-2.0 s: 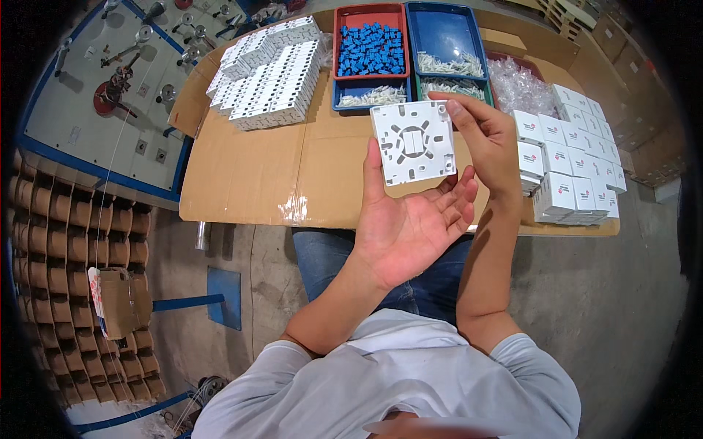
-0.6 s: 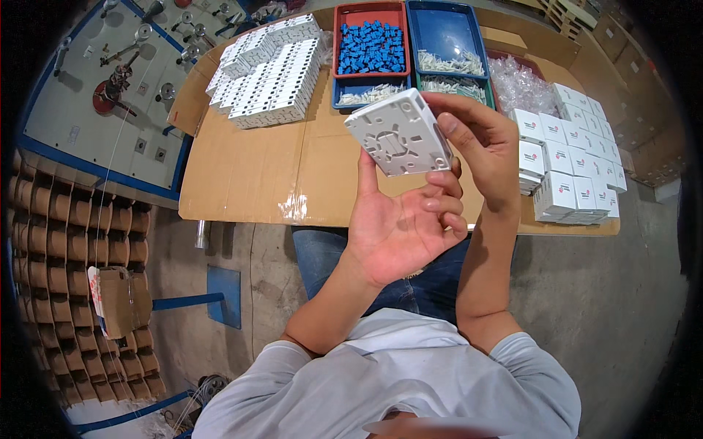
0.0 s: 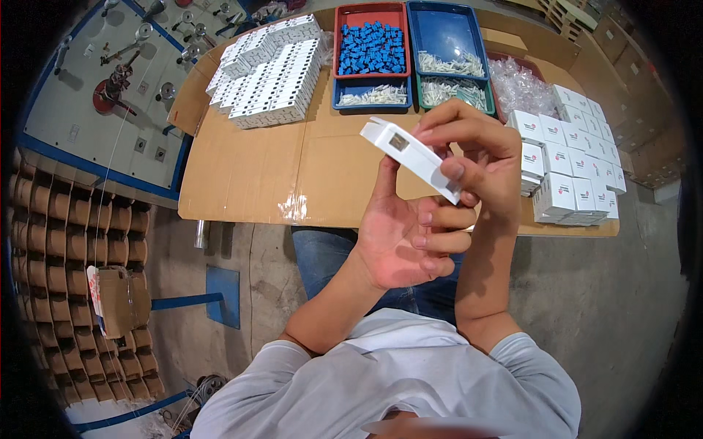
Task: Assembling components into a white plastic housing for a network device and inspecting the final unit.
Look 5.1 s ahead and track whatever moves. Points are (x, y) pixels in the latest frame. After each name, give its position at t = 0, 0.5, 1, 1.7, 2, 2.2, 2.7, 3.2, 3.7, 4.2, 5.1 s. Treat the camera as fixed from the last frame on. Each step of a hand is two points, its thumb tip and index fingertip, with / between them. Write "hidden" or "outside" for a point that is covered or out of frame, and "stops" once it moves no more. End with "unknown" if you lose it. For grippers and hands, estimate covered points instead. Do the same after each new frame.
white plastic housing base: (408, 162) (416, 182) (397, 202) (399, 220) (387, 268) (388, 268) (389, 268) (391, 226) (387, 214) stops
white housing cover with logo: (415, 151) (414, 154) (398, 165) (392, 175) (362, 207) (364, 209) (366, 210) (367, 180) (370, 171) stops
left hand: (385, 149)/(465, 195) (410, 156)/(474, 213) (407, 163)/(447, 218) (404, 182)/(452, 217) (401, 194)/(442, 217) (405, 195)/(440, 220) (405, 193)/(445, 215) (383, 175)/(449, 199) (369, 166)/(450, 185) (392, 177)/(449, 184) (387, 172)/(449, 184)
right hand: (437, 169)/(425, 138) (444, 191)/(431, 160) (426, 188)/(416, 164) (432, 176)/(425, 158) (461, 194)/(458, 187) (464, 204)/(461, 194) (462, 200)/(464, 193) (477, 202)/(462, 181) (475, 204)/(469, 185) stops

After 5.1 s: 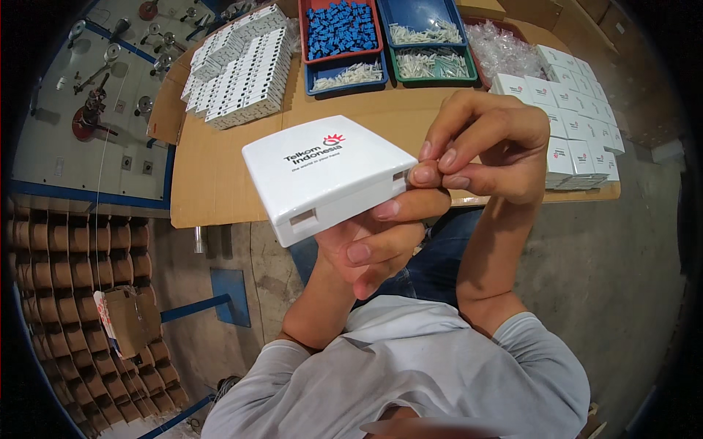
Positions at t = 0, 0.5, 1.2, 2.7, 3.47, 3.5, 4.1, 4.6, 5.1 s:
white plastic housing base: (347, 209) (350, 209) (354, 210) (366, 240) (299, 228) (297, 228) (261, 222) (285, 210) (311, 250)
white housing cover with logo: (323, 164) (323, 163) (326, 163) (326, 186) (326, 190) (326, 190) (333, 187) (345, 182) (296, 188)
left hand: (345, 162)/(416, 166) (352, 170)/(414, 169) (352, 164)/(417, 165) (341, 161)/(422, 175) (353, 169)/(426, 175) (351, 164)/(426, 175) (303, 164)/(390, 167) (311, 155)/(409, 166) (321, 189)/(378, 192)
right hand: (452, 188)/(446, 165) (450, 186)/(442, 166) (452, 188)/(442, 160) (451, 175)/(451, 166) (452, 179)/(448, 166) (452, 179)/(448, 166) (450, 173)/(447, 165) (453, 178)/(446, 167) (419, 203)/(402, 152)

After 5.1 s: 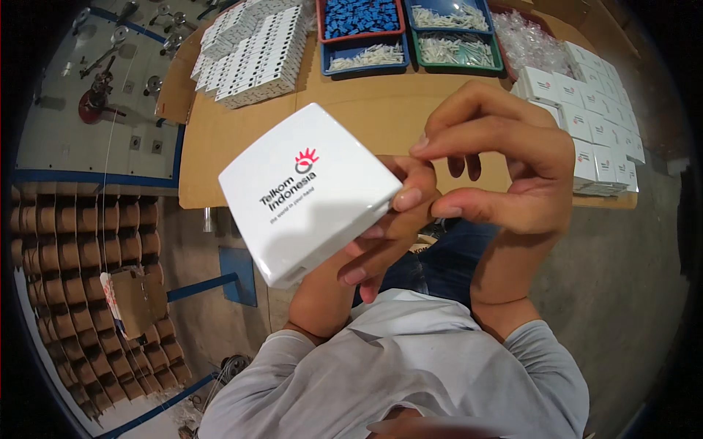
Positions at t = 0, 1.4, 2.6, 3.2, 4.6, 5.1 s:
white plastic housing base: (321, 258) (357, 129) (338, 153) (319, 134) (270, 188) (256, 165)
white housing cover with logo: (305, 187) (367, 108) (331, 124) (325, 111) (283, 158) (322, 131)
left hand: (334, 188)/(401, 196) (316, 109)/(379, 92) (287, 125)/(342, 96) (298, 120)/(327, 88) (263, 221)/(268, 133) (225, 197)/(230, 135)
right hand: (446, 210)/(430, 150) (405, 141)/(386, 100) (346, 141)/(337, 111) (359, 124)/(340, 88) (285, 167)/(282, 124) (352, 110)/(337, 114)

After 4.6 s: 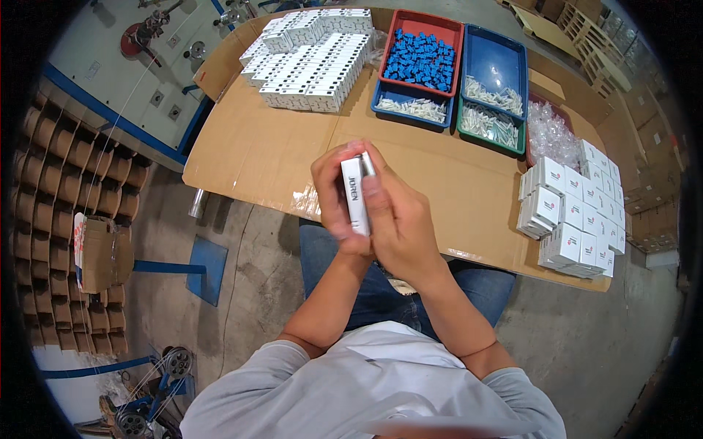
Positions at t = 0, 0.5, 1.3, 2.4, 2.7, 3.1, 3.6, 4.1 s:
white plastic housing base: (354, 198) (329, 171) (400, 183) (399, 178) stops
white housing cover with logo: (369, 176) (402, 165) (453, 198) (453, 191) stops
left hand: (340, 225)/(348, 146) (283, 188)/(304, 132) (405, 190)/(377, 163) (429, 262)/(425, 250) (408, 273)/(395, 273) (420, 283)/(413, 282) (415, 279)/(417, 270) (398, 307)/(402, 299)
right hand: (366, 183)/(367, 145) (428, 157)/(407, 154) (463, 195)/(470, 188) (457, 200)/(469, 188) (461, 200)/(473, 190) (553, 164)/(549, 157) (547, 102)/(545, 97) (557, 125)/(557, 123)

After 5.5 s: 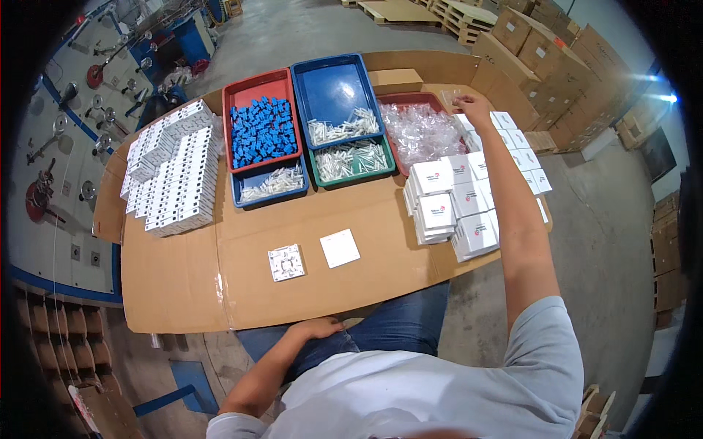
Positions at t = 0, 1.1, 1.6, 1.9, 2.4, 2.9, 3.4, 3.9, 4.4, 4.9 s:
small clear plastic bag: (450, 100) (318, 266) (327, 262) (325, 258) (320, 257) (313, 264) (326, 262) (317, 260) (317, 264) (322, 273)
left hand: (348, 324)/(346, 317) (309, 265)/(311, 264) (316, 264)/(318, 265) (312, 262)/(312, 260) (314, 265)/(318, 260) (318, 270)/(317, 267) (322, 270)/(319, 268) (317, 269)/(319, 267) (310, 263)/(300, 251) (332, 281)/(320, 262)
right hand: (453, 98)/(452, 98) (331, 254)/(327, 254) (339, 248)/(336, 248) (339, 248)/(344, 242) (323, 268)/(320, 261) (323, 276)/(321, 266) (331, 259)/(328, 256) (331, 253)/(329, 247) (332, 258)/(334, 249) (326, 266)/(329, 261)

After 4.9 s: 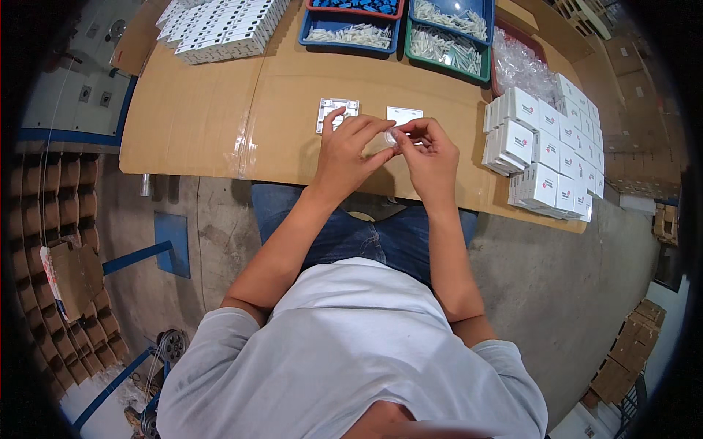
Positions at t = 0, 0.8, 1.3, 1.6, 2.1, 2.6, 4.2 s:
small clear plastic bag: (388, 138) (389, 156) (393, 159) (394, 160) (393, 161) (394, 161) (385, 147)
small white plastic plug: hidden hidden hidden (459, 18) (449, 22) (442, 21) (446, 65)
left hand: (393, 153)/(391, 125) (397, 162)/(395, 141) (398, 166)/(395, 148) (398, 167)/(395, 149) (398, 168)/(395, 150) (397, 166)/(395, 150) (398, 153)/(391, 132)
right hand: (397, 132)/(402, 129) (448, 84)/(448, 80) (464, 33)/(463, 33) (460, 21)/(456, 16) (451, 26)/(453, 21) (450, 27)/(442, 20) (448, 65)/(449, 63)

